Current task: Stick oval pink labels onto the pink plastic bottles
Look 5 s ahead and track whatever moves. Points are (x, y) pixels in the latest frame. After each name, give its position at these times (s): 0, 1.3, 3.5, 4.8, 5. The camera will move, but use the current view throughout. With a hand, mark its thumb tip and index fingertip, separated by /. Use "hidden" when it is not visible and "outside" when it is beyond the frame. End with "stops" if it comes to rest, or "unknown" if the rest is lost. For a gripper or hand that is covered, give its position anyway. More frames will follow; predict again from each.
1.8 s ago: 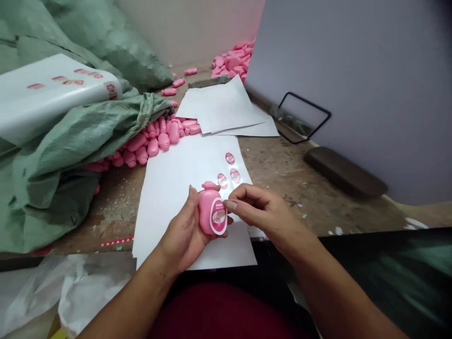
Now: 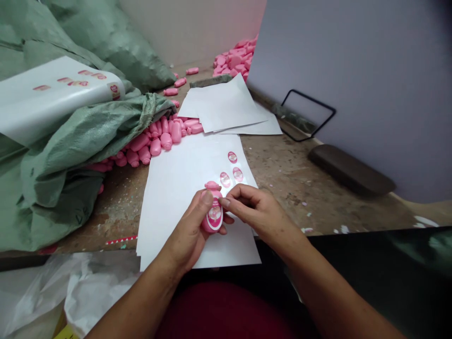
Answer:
pink plastic bottle: hidden hidden (133, 151) (231, 219) (230, 219)
small black peeling tool: hidden hidden (251, 176) (239, 190) (245, 188)
left hand: (212, 189)/(221, 193) (218, 194)/(221, 200) (141, 155)/(139, 152) (213, 221)/(233, 214) (213, 221)/(232, 212)
right hand: (218, 198)/(228, 211) (227, 222)/(211, 219) (250, 175)/(245, 179) (239, 189)/(230, 188) (240, 189)/(232, 187)

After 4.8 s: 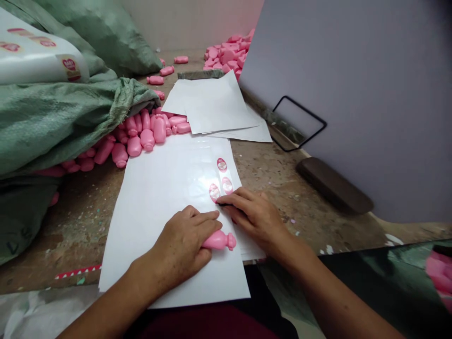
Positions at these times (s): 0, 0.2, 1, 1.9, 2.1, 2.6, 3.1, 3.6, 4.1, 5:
pink plastic bottle: (217, 241) (216, 240) (176, 228) (185, 254) (191, 254) (192, 253) (192, 251) (192, 250) (191, 244) (193, 258)
oval pink label: (214, 192) (214, 192) (216, 209) (238, 251) (217, 271) (200, 272) (199, 265) (198, 261) (200, 261) (194, 261)
small black peeling tool: (227, 205) (234, 204) (231, 253) (278, 242) (250, 251) (234, 254) (233, 249) (230, 245) (224, 246) (236, 225)
left hand: (197, 244)/(219, 234) (197, 244)/(219, 231) (197, 251)/(204, 222) (193, 244)/(200, 227) (188, 233)/(199, 224) (170, 226)/(195, 221) (170, 226)/(197, 218) (172, 224)/(197, 217) (203, 242)/(199, 219) (175, 226)/(208, 233)
right hand: (228, 204)/(217, 202) (229, 205)/(220, 202) (236, 252)/(216, 233) (248, 240)/(248, 244) (216, 256)/(220, 256) (205, 253)/(207, 225) (205, 249)/(207, 223) (203, 246)/(205, 221) (204, 241)/(201, 214) (211, 223)/(214, 224)

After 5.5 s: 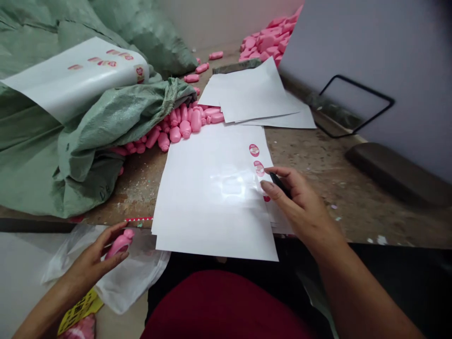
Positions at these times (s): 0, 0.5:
left hand: (123, 246)/(123, 229) (226, 199)/(233, 189)
right hand: (262, 182)/(262, 174) (272, 175)/(263, 175)

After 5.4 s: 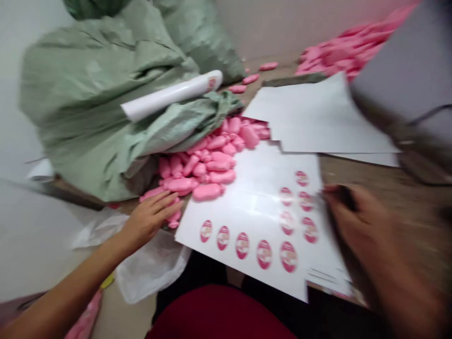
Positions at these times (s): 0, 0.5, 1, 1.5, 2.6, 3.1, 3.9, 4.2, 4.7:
pink plastic bottle: (174, 217) (219, 209) (281, 211) (278, 208) (276, 206) (276, 207) (277, 208) stops
oval pink label: (288, 256) (288, 256) (288, 256) (288, 256) (288, 256) (288, 256) (288, 256) (286, 249) (315, 260)
small black peeling tool: (342, 196) (341, 233) (324, 248) (320, 244) (318, 244) (323, 247) (323, 249) (320, 248) (327, 254)
left hand: (163, 211)/(178, 203) (225, 222)/(220, 205) (295, 216)/(288, 211) (295, 211)/(287, 206) (291, 210)/(285, 206) (290, 210)/(283, 205) (293, 211)/(285, 206) (292, 211)/(284, 206) (294, 213)/(288, 208)
right hand: (321, 194)/(319, 195) (337, 234)/(325, 227) (317, 246)/(307, 244) (316, 240)/(305, 242) (314, 240)/(305, 242) (316, 239)/(307, 241) (314, 241)/(305, 242) (302, 238)/(308, 245) (338, 248)/(348, 264)

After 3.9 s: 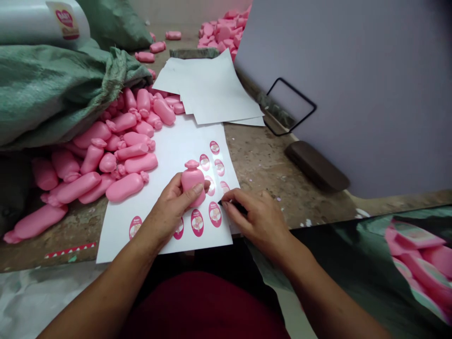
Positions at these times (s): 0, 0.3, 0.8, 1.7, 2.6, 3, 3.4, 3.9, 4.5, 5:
pink plastic bottle: (194, 184) (193, 184) (195, 184) (193, 219) (186, 218) (198, 232) (197, 233) (196, 232) (198, 234) (196, 229)
oval pink label: (215, 215) (215, 215) (230, 218) (216, 233) (212, 225) (208, 235) (202, 235) (201, 233) (200, 235) (198, 227)
small black peeling tool: (234, 205) (233, 205) (236, 210) (245, 221) (251, 236) hidden hidden hidden hidden (233, 223)
left hand: (204, 183)/(202, 179) (204, 183)/(201, 179) (206, 184)/(204, 180) (219, 237)/(205, 207) (211, 226)/(195, 206) (183, 201)/(201, 200) (173, 201)/(202, 202) (176, 201)/(202, 203) (198, 216)/(207, 207) (220, 237)/(206, 207)
right hand: (228, 202)/(223, 205) (221, 202)/(226, 206) (238, 205)/(246, 213) (221, 223)/(222, 229) (227, 228)/(234, 238) (218, 234)/(221, 239) (211, 234)/(217, 242) (209, 232)/(214, 238) (208, 231)/(214, 239) (212, 226)/(216, 216)

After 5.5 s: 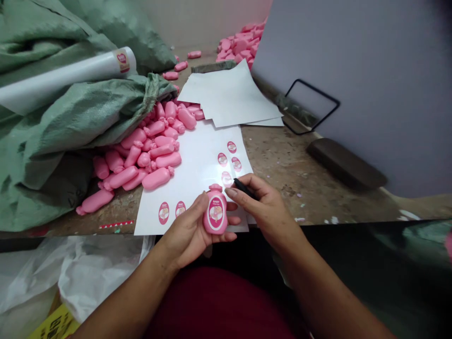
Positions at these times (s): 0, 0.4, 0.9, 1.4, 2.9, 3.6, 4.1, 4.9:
pink plastic bottle: (157, 178) (157, 178) (157, 178) (167, 174) (198, 184) stops
small black peeling tool: (245, 189) (234, 195) (236, 183) (230, 201) (230, 201) (230, 200) (236, 203) (235, 204)
left hand: (210, 190)/(223, 193) (210, 193)/(221, 195) (110, 250)/(107, 229) (161, 184)/(169, 169) (207, 183)/(202, 179) stops
right hand: (226, 189)/(234, 193) (214, 199)/(221, 199) (237, 183)/(233, 189) (224, 200)/(221, 200) (227, 198)/(226, 204) (226, 198)/(225, 202) (229, 198)/(228, 202) (228, 201)/(227, 204)

